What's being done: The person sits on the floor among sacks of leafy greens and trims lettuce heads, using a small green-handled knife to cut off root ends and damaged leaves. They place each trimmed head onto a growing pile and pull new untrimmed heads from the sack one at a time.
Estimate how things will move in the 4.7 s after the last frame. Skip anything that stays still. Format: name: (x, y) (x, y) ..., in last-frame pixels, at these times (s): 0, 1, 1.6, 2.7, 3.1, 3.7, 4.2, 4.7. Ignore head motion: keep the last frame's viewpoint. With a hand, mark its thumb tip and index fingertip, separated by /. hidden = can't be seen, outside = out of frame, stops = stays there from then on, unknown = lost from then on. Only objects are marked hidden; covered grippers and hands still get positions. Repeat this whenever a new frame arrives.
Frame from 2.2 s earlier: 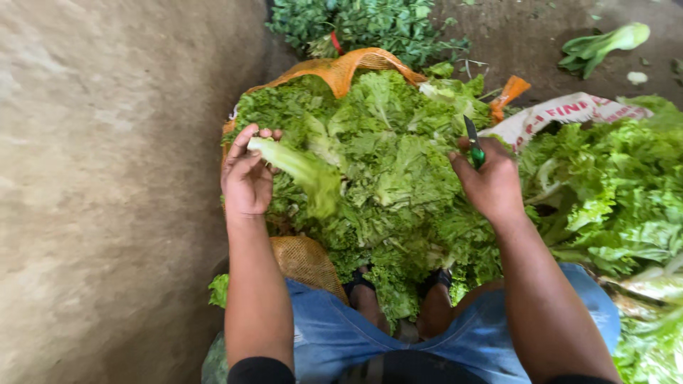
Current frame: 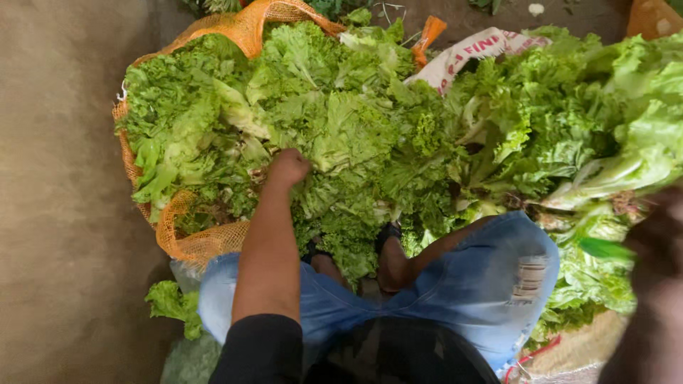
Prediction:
small green-handled knife: (606, 250) (316, 135) (312, 142) (329, 125) (314, 155) (311, 147) (332, 143) (341, 122)
leafy lettuce head: (315, 181) (305, 165) (307, 177) (309, 182) (309, 192) (303, 180) (319, 183) (322, 161)
left hand: (306, 167)/(298, 172) (302, 141)/(280, 134) (299, 171)/(288, 142) (275, 181)/(274, 150) (294, 182)/(291, 156) (286, 168)/(282, 150) (232, 125)/(236, 117) (298, 156)/(289, 137)
right hand: (647, 211)/(654, 197) (313, 152)/(313, 135) (309, 162)/(315, 153) (315, 146)/(307, 116) (314, 168)/(304, 155) (306, 178)/(301, 153) (333, 171)/(338, 163) (325, 148)/(323, 130)

